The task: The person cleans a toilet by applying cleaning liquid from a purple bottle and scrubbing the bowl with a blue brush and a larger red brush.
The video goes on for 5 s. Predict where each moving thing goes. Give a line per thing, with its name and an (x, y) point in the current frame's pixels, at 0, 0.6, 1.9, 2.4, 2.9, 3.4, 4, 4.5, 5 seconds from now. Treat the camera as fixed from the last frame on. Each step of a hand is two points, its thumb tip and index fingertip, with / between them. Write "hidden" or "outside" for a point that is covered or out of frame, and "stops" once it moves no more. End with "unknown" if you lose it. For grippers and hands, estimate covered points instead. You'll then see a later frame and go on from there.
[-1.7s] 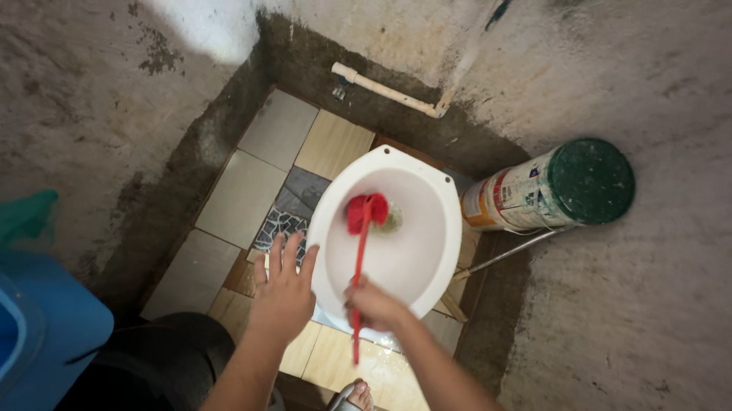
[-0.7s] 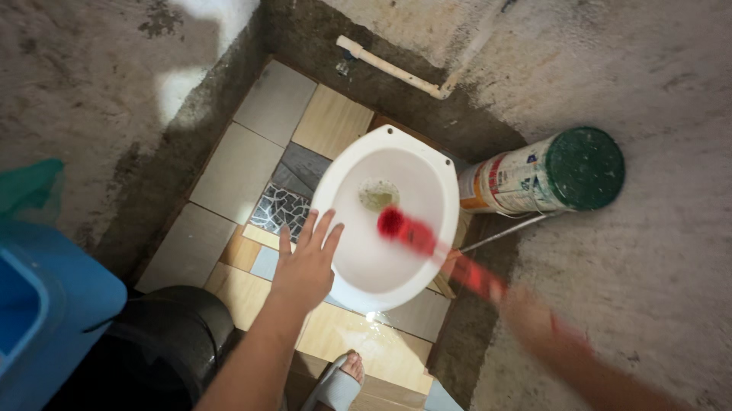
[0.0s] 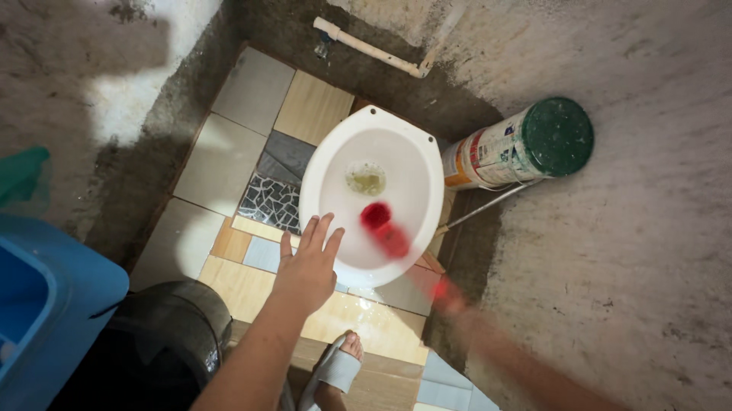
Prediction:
large red toilet brush: (417, 271) (369, 263) (422, 243) (389, 231) (370, 219) (366, 230) (381, 236) (361, 243) (416, 173)
left hand: (327, 270)/(339, 226) (319, 274)/(330, 229) (294, 249)/(311, 211) (292, 249)/(308, 208) (284, 260)/(297, 215) (282, 267)/(294, 219) (282, 272)/(293, 220) stops
right hand: (425, 298)/(429, 264) (363, 351)/(369, 312) (359, 326)/(359, 309) (404, 336)/(398, 304) (419, 293)/(412, 273) (433, 294)/(420, 277) (460, 288)/(451, 272) (429, 282)/(420, 265) (447, 245)/(441, 224)

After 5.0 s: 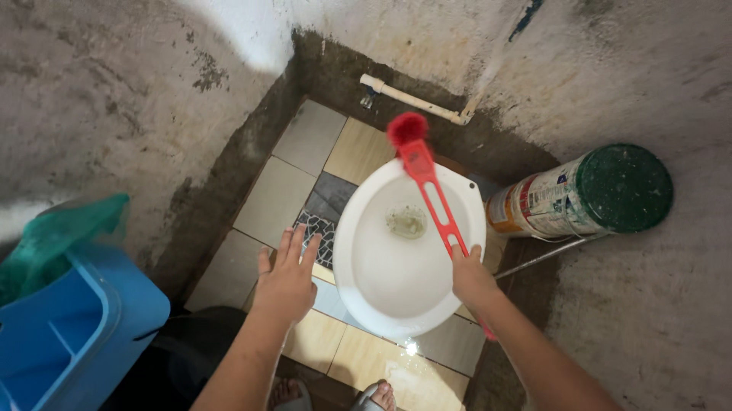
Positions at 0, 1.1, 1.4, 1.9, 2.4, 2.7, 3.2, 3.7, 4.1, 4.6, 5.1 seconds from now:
large red toilet brush: (435, 203) (444, 238) (431, 200) (444, 216) (433, 246) (422, 287) (437, 276) (434, 284) (433, 308) (415, 324) (447, 351)
left hand: (307, 281)/(316, 234) (336, 251)/(351, 207) (341, 247)/(356, 201) (344, 250)/(363, 205) (341, 263)/(359, 218) (333, 269)/(358, 225) (329, 278)/(360, 239) (334, 284)/(368, 244) (335, 281)/(373, 250) (334, 283)/(369, 251) (338, 279)/(374, 248)
right hand: (461, 274)/(457, 253) (437, 301)/(442, 279) (422, 267)/(429, 245) (425, 276)/(432, 262) (409, 306)/(413, 296) (377, 358)/(407, 329) (430, 362)/(434, 335) (449, 368)/(448, 346) (461, 365)/(479, 371) (468, 395)/(464, 380) outside

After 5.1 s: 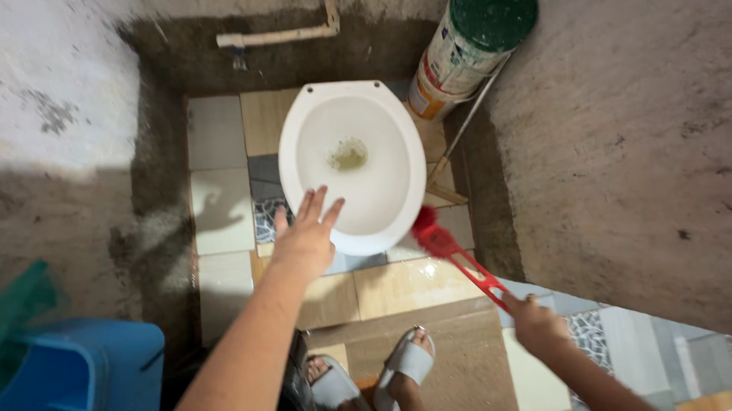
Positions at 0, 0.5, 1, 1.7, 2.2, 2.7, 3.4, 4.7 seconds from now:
large red toilet brush: (467, 265) (445, 232) (437, 259) (389, 267) (418, 284) (426, 271) (371, 254) (405, 153)
left hand: (323, 245)/(341, 200) (344, 248)/(361, 202) (341, 250)/(354, 203) (342, 249)/(352, 202) (337, 249)/(346, 201) (312, 245)/(314, 199) (265, 253)/(262, 209) (270, 192)/(279, 158)
right hand: (511, 325)/(511, 304) (481, 308)/(481, 268) (491, 317)/(486, 302) (448, 350)/(429, 314) (481, 359)/(458, 324) (504, 322)/(473, 288) (450, 274)/(409, 255) (432, 215)/(427, 174)

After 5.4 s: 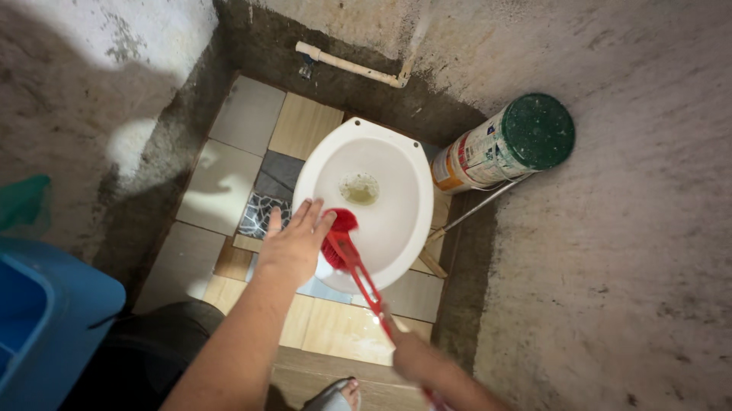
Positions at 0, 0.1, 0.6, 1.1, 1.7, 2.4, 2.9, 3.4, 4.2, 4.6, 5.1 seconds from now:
large red toilet brush: (361, 280) (400, 286) (464, 251) (399, 195) (361, 247) (369, 250) (432, 229) (357, 201) (326, 209) (414, 257) (458, 204)
left hand: (309, 239)/(331, 211) (311, 243)/(332, 215) (340, 263)/(361, 231) (300, 259)/(321, 227) (296, 253)/(311, 225) (295, 245)/(312, 224) (288, 230)/(307, 212) (277, 221)/(298, 200) (272, 218)/(288, 189) (286, 217)/(302, 188) (292, 227)/(307, 198)
right hand: (418, 330)/(404, 295) (442, 321)/(425, 290) (443, 296)/(435, 279) (400, 198)/(387, 192) (367, 288)/(366, 289) (380, 286)/(392, 252) (394, 289)/(412, 276) (374, 183)/(355, 187) (331, 231)/(321, 229) (447, 283)/(443, 272) (526, 203)/(478, 195)

